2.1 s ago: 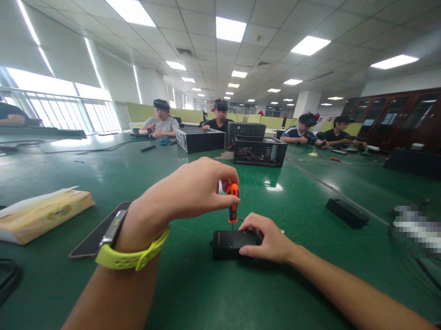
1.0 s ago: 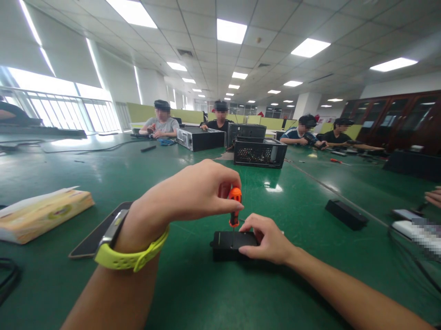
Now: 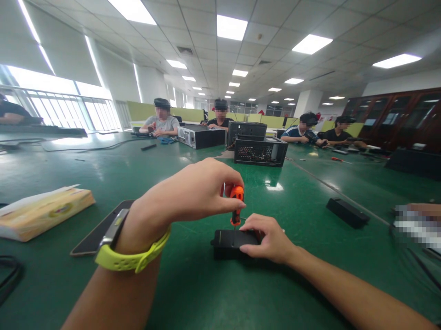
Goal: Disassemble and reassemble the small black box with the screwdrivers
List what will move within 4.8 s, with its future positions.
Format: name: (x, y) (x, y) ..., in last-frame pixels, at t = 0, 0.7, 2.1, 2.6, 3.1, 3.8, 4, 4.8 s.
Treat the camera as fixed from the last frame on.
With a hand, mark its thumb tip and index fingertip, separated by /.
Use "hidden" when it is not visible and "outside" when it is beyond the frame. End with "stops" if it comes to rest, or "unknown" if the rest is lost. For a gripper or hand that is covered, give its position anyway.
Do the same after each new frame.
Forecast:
left hand: (241, 204)/(237, 201) (245, 206)/(236, 202) (251, 215)/(228, 203) (250, 213)/(229, 204) (247, 208)/(231, 203) (249, 212)/(234, 206) (249, 212)/(236, 204) (254, 217)/(237, 206)

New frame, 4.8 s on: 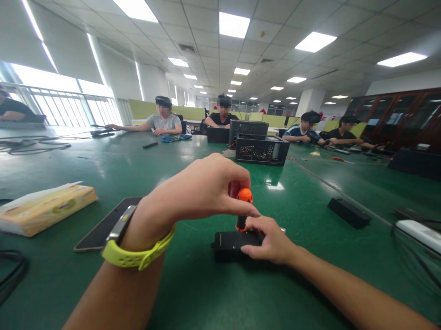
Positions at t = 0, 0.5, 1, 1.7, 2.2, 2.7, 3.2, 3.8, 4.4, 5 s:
orange and black screwdriver: (243, 212) (233, 184) (194, 189) (210, 235) stops
slim clear-handled screwdriver: hidden (261, 222) (274, 215) (278, 217) (276, 217) (276, 226) (273, 235) (272, 245) (271, 239) (270, 237)
left hand: (257, 213)/(240, 203) (241, 170)/(226, 170) (214, 191)/(211, 192) (242, 254)/(234, 237) stops
right hand: (244, 250)/(244, 236) (260, 219)/(259, 215) (284, 210)/(283, 210) (287, 198)/(285, 200) (285, 201)/(283, 201) (281, 223)/(282, 220) (280, 235)/(281, 233) (275, 250)/(277, 248) (270, 239)/(280, 245) (267, 237)/(276, 245)

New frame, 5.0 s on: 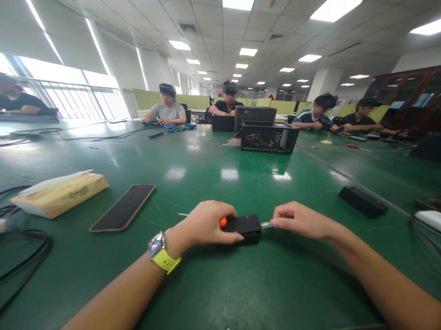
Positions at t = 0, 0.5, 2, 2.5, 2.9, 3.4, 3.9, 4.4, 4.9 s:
left hand: (242, 240)/(234, 223) (244, 243)/(233, 223) (241, 219)/(233, 223) (238, 239)/(233, 222) (239, 238)/(234, 218) (240, 238)/(235, 219) (240, 237)/(235, 217) (240, 233)/(234, 217) (241, 237)/(234, 218)
right hand: (270, 224)/(280, 231) (262, 226)/(276, 232) (260, 218)/(274, 230) (262, 217)/(275, 230) (261, 213)/(274, 231) (262, 218)/(276, 228) (261, 214)/(274, 232) (265, 222)/(270, 224) (279, 219)/(281, 223)

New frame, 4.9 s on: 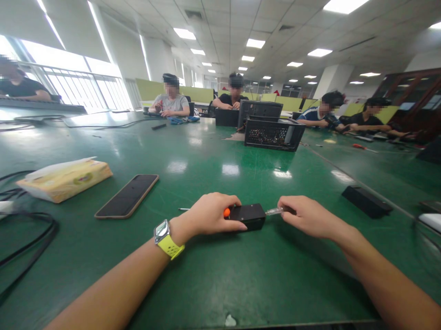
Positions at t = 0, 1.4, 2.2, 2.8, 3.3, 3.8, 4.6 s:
orange and black screwdriver: (214, 212) (215, 212) (205, 213) stops
left hand: (246, 228)/(239, 209) (238, 223)/(239, 214) (232, 224)/(237, 216) stops
right hand: (284, 213)/(287, 217) (273, 217)/(281, 223) (272, 218)/(282, 225) (276, 218)/(282, 225) (274, 217)/(282, 227) (273, 218)/(281, 225) (269, 211)/(279, 227)

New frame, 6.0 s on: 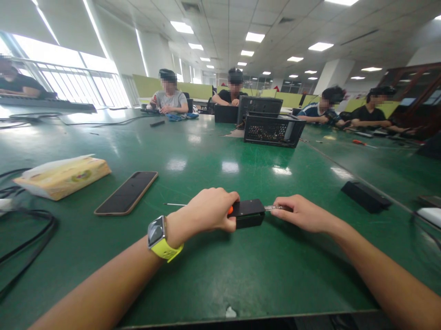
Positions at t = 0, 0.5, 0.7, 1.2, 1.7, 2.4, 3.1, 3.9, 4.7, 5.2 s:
orange and black screwdriver: (209, 208) (210, 208) (210, 208) (206, 204) (206, 201) (205, 197) (207, 199) (212, 203) stops
left hand: (233, 220)/(234, 207) (234, 219)/(235, 207) (231, 224)/(240, 210) (232, 221)/(233, 207) (232, 219)/(230, 201) (226, 216)/(223, 203) (232, 219)/(227, 204) (238, 217)/(235, 204) (244, 217)/(238, 205) (242, 215)/(237, 203)

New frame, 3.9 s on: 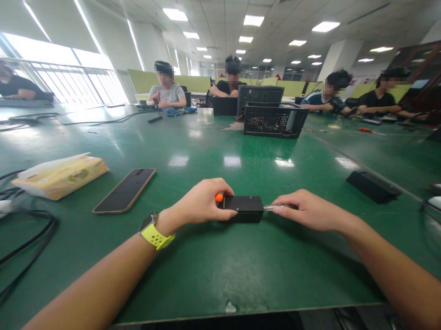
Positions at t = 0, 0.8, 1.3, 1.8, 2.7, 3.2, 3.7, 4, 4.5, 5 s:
orange and black screwdriver: (207, 199) (206, 201) (207, 201) (207, 201) (205, 199) (205, 198) (205, 200) (208, 204) (211, 194) (293, 207)
slim clear-handled screwdriver: (277, 208) (276, 206) (277, 206) (278, 204) (282, 193) (275, 200) (280, 194) (281, 194) (272, 196) (271, 197)
left hand: (234, 213)/(232, 200) (240, 213)/(234, 200) (238, 211)/(233, 198) (236, 213)/(231, 200) (238, 207)/(232, 199) (238, 201)/(230, 197) (237, 207)/(230, 197) (239, 220)/(234, 205) (230, 198)/(244, 191) (287, 270)/(288, 205)
right hand: (273, 211)/(271, 216) (272, 208)/(280, 218) (269, 204)/(282, 222) (272, 204)/(286, 220) (279, 190)/(287, 194) (270, 195)/(285, 214) (285, 192)/(292, 201) (283, 194)/(291, 198) (272, 194)/(273, 184) (267, 205)/(259, 196)

